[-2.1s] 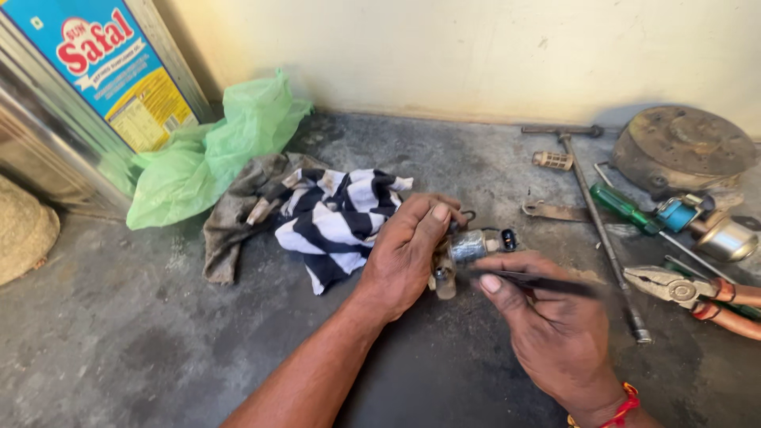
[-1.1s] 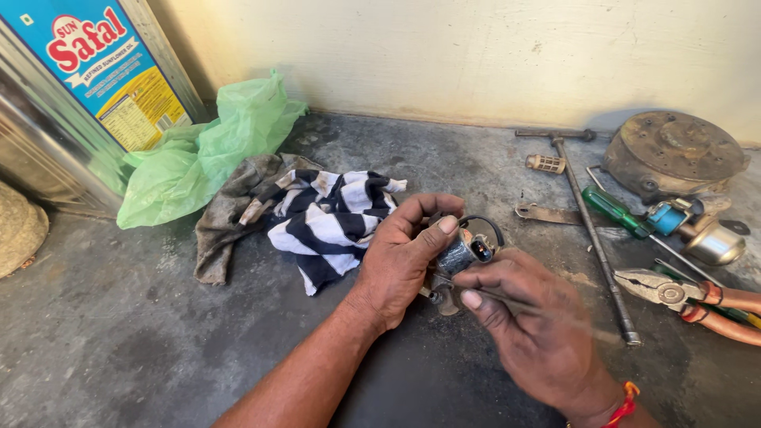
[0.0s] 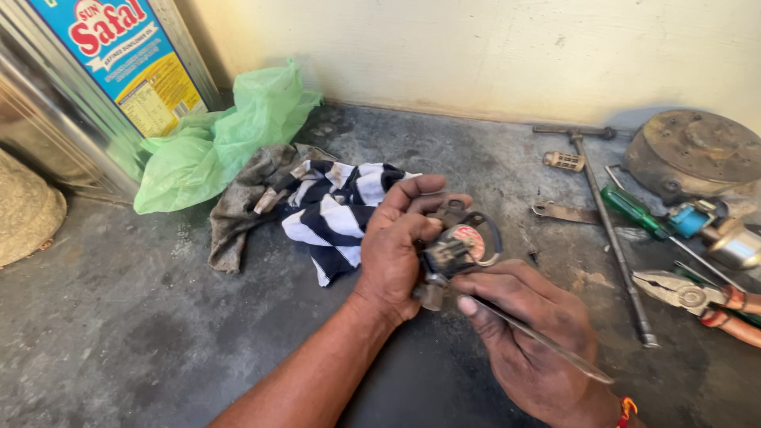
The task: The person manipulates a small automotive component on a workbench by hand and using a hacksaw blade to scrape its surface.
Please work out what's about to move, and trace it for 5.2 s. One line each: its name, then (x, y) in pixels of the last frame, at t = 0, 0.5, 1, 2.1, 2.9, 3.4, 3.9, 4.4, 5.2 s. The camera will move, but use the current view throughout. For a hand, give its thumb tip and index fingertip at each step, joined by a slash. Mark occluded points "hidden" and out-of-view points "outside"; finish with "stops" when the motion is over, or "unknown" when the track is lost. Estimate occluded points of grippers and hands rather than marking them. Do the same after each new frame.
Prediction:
small metal solenoid valve with wire connector: (448, 253) (439, 246) (442, 251) (472, 251) (479, 254) (478, 246) (473, 267) (466, 264) (462, 260)
dark hacksaw blade: (531, 334) (547, 316) (538, 324) (557, 277) (586, 257) (583, 273) (582, 259) (564, 254) (538, 273)
left hand: (430, 231)/(441, 183) (422, 215)/(433, 185) (424, 219)/(434, 190) (454, 228)/(466, 189) (484, 247)/(471, 209) (484, 296)/(460, 185) (453, 318)/(480, 225) (456, 317)/(476, 217) (453, 316)/(475, 218)
right hand: (458, 307)/(461, 287) (471, 299)/(468, 278) (462, 306)/(458, 285) (489, 278)/(494, 265) (513, 276)/(519, 249) (509, 276)/(517, 263) (528, 259)/(529, 243) (496, 265)/(501, 248) (480, 279)/(486, 263)

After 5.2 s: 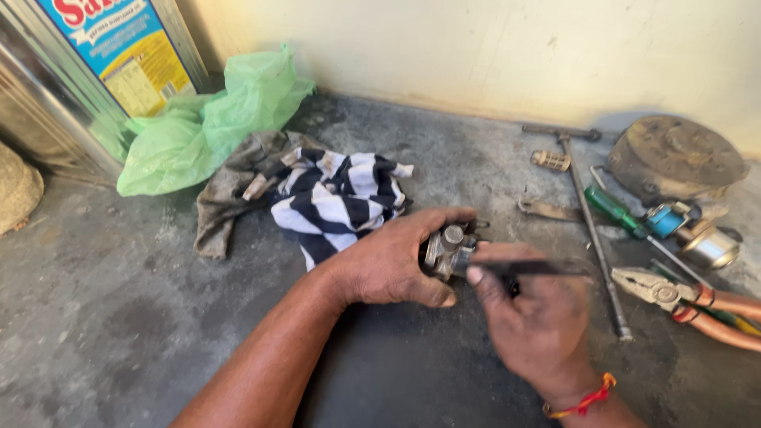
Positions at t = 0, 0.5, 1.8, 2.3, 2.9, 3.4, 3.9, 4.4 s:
dark hacksaw blade: (529, 267) (538, 272) (521, 264) (568, 259) (548, 259) (557, 244) (555, 246) (544, 248)
left hand: (444, 308)/(468, 212) (444, 305)/(468, 213) (444, 308)/(465, 213) (451, 310)/(468, 212) (456, 324)/(469, 213) stops
right hand: (472, 272)/(479, 257) (476, 269)/(480, 254) (466, 270)/(471, 258) (500, 260)/(507, 243) (484, 263)/(487, 249) (489, 253)/(497, 241) (491, 253)/(499, 242) (482, 260)/(496, 246)

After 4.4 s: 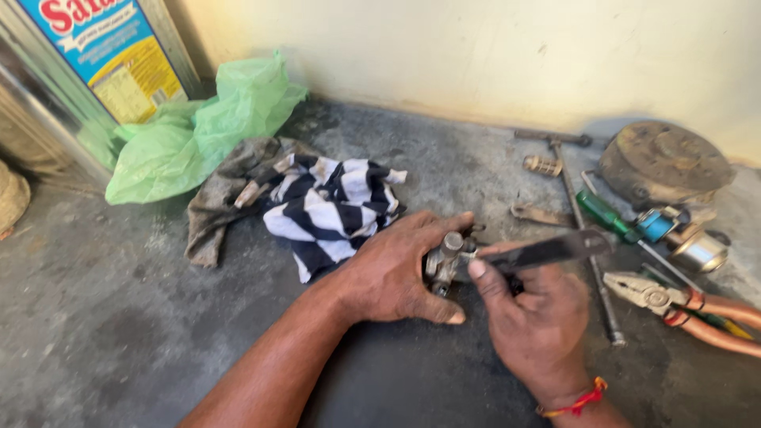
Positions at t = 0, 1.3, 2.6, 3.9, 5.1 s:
dark hacksaw blade: (537, 253) (526, 263) (530, 258) (564, 308) (508, 298)
left hand: (453, 329)/(465, 213) (468, 335)/(468, 213) (476, 331)/(471, 207) (440, 292)/(459, 217) (437, 279)/(448, 225)
right hand: (476, 265)/(490, 251) (469, 268)/(481, 258) (479, 269)/(487, 257) (500, 278)/(503, 258) (457, 283)/(459, 267)

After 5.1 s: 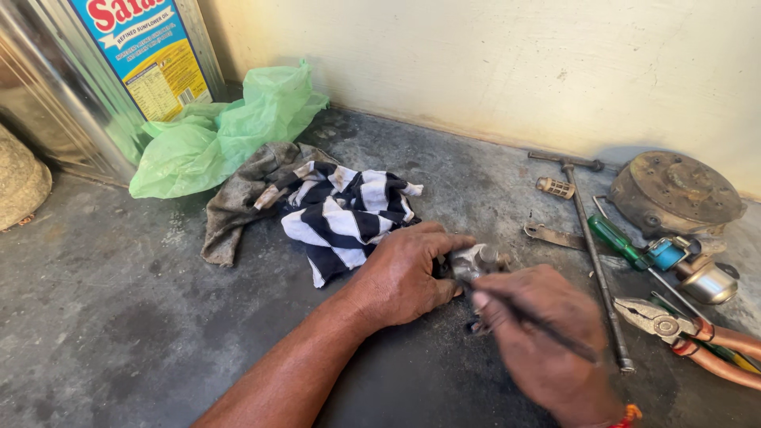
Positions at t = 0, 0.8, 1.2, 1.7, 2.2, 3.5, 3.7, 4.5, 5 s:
small metal solenoid valve with wire connector: (474, 269) (479, 282) (488, 287) (496, 279) (473, 250) (475, 249) (476, 251) (476, 255) (474, 258)
dark hacksaw blade: (529, 317) (574, 316) (648, 310) (621, 236) (497, 291) (496, 288) (492, 289) (495, 289) (497, 271)
left hand: (457, 294)/(469, 241) (457, 295)/(470, 244) (456, 308)/(472, 231) (485, 329)/(477, 229) (479, 313)/(442, 207) (486, 311)/(441, 208) (487, 309)/(446, 218) (487, 304)/(446, 231) (486, 308)/(443, 264)
right hand: (478, 299)/(481, 283) (510, 292)/(516, 275) (582, 279)/(581, 269) (623, 254)/(591, 244) (496, 309)/(489, 262) (493, 306)/(486, 251) (498, 319)/(489, 258) (496, 310)/(487, 254) (509, 296)/(503, 248)

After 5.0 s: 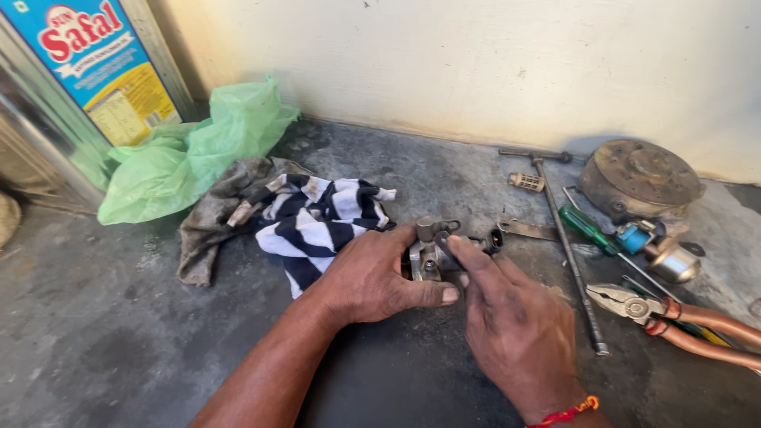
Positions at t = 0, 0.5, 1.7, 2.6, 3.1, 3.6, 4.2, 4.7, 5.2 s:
dark hacksaw blade: (459, 265) (462, 290) (453, 268) (453, 281) (461, 297) (467, 283) (459, 291) (456, 286) (464, 291)
left hand: (453, 302)/(413, 264) (453, 300)/(412, 258) (452, 309)/(418, 258) (453, 320)/(426, 222) (441, 325)/(434, 218) (450, 320)/(419, 216) (455, 315)/(428, 213) (449, 317)/(428, 217) (443, 312)/(418, 214)
right hand: (473, 288)/(461, 242) (471, 303)/(457, 251) (470, 292)/(454, 246) (469, 308)/(451, 259) (469, 314)/(451, 269) (472, 304)/(467, 256) (460, 304)/(452, 263) (467, 303)/(460, 264) (473, 309)/(462, 270)

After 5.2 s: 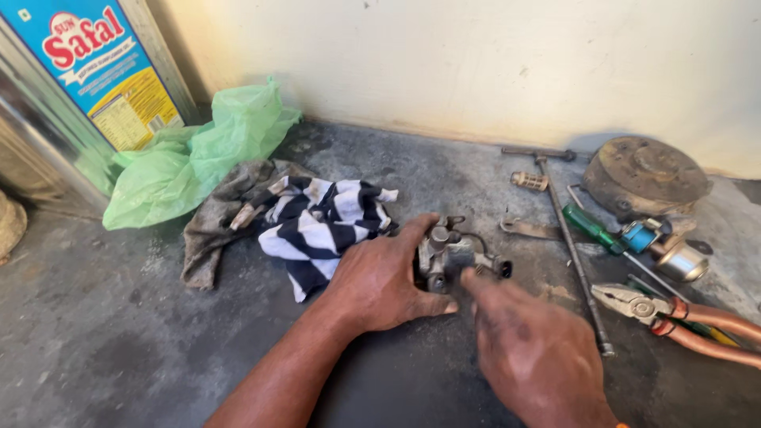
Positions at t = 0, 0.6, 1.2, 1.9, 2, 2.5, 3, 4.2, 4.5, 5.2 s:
small metal solenoid valve with wire connector: (453, 256) (441, 241) (457, 255) (458, 257) (458, 259) (461, 259) (462, 260) (465, 245) (459, 249) (452, 261)
dark hacksaw blade: (471, 294) (491, 302) (466, 303) (473, 293) (473, 298) (475, 289) (476, 297) (468, 281) (476, 271) (469, 281)
left hand: (449, 315)/(424, 216) (434, 247)/(431, 236) (447, 238)/(419, 227) (443, 243)/(440, 254) (444, 242)/(434, 261) (453, 252)/(454, 243) (445, 237)/(437, 267) (438, 222)/(438, 257) (440, 225)/(434, 260) (433, 223)/(433, 230)
right hand: (479, 312)/(469, 273) (479, 304)/(477, 262) (465, 323)/(465, 266) (476, 316)/(482, 263) (469, 311)/(475, 252) (478, 314)/(484, 250) (467, 312)/(479, 252) (465, 300)/(469, 240) (468, 287)/(476, 227) (465, 301)/(468, 232)

